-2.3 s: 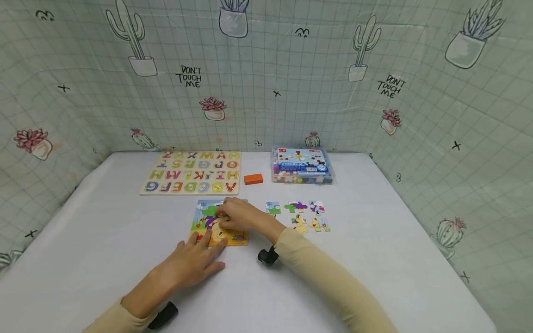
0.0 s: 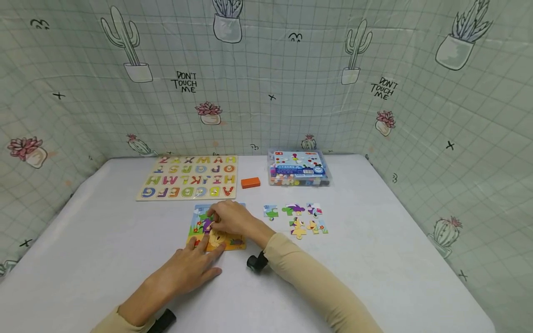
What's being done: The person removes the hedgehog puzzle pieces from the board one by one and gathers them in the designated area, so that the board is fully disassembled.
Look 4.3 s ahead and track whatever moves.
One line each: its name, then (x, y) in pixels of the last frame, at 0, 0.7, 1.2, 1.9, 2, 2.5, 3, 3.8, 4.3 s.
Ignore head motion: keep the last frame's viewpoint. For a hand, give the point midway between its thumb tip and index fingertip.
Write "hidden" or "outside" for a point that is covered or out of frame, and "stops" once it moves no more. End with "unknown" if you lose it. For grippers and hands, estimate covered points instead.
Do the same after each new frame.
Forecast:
puzzle piece with purple spines and red flower: (203, 226) (234, 223) (267, 228) (273, 230) (274, 229) (273, 229) hidden hidden hidden
right hand: (213, 220) (242, 218) (275, 224) (281, 226) (282, 226) (274, 228) (249, 232) (235, 236) (235, 233)

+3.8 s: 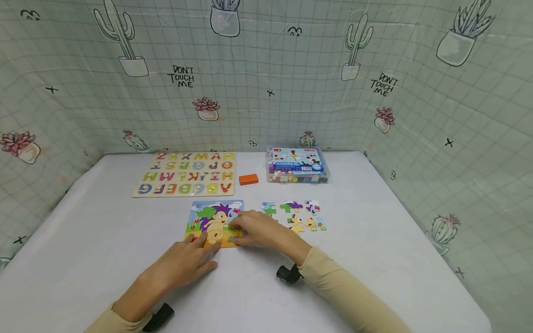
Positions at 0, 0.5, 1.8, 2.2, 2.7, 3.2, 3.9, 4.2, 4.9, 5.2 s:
corner puzzle piece with grass and gray rock: (234, 235) (232, 231) (289, 240) (314, 244) (322, 242) stops
left hand: (223, 253) (222, 253) (222, 253) (222, 253) (221, 252) (219, 250) (207, 252) (204, 253) (202, 255) unknown
right hand: (233, 233) (232, 230) (290, 238) (315, 243) (322, 240) (324, 241) (285, 235) (258, 235) (220, 234) (220, 234)

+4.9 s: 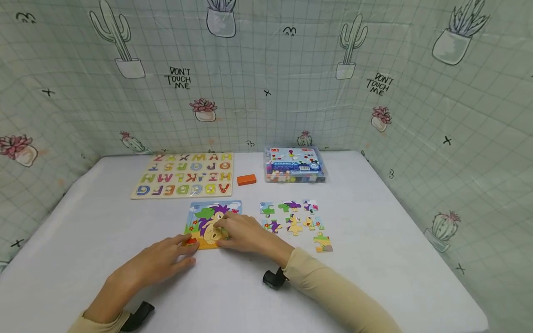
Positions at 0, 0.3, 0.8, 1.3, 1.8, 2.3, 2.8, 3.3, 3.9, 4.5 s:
puzzle piece with hedgehog belly and feet: (213, 239) (214, 238) (213, 237) (214, 236) (214, 236) (216, 236) (238, 238) (274, 240) (295, 245) (297, 245)
right hand: (219, 234) (219, 234) (217, 236) (216, 236) (217, 236) (218, 237) (243, 236) (279, 239) (300, 244) (300, 243)

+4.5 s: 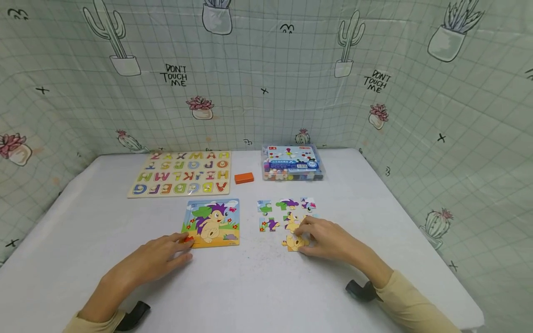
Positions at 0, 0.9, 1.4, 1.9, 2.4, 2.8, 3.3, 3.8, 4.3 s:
corner puzzle piece with red patch on orange ground: (190, 239) (190, 239) (190, 239) (190, 239) (190, 239) (189, 239) (192, 236) (231, 233) (262, 239)
right hand: (298, 241) (233, 237) (209, 233) (202, 235) (200, 234) (197, 232) (203, 231) (239, 228) (268, 237)

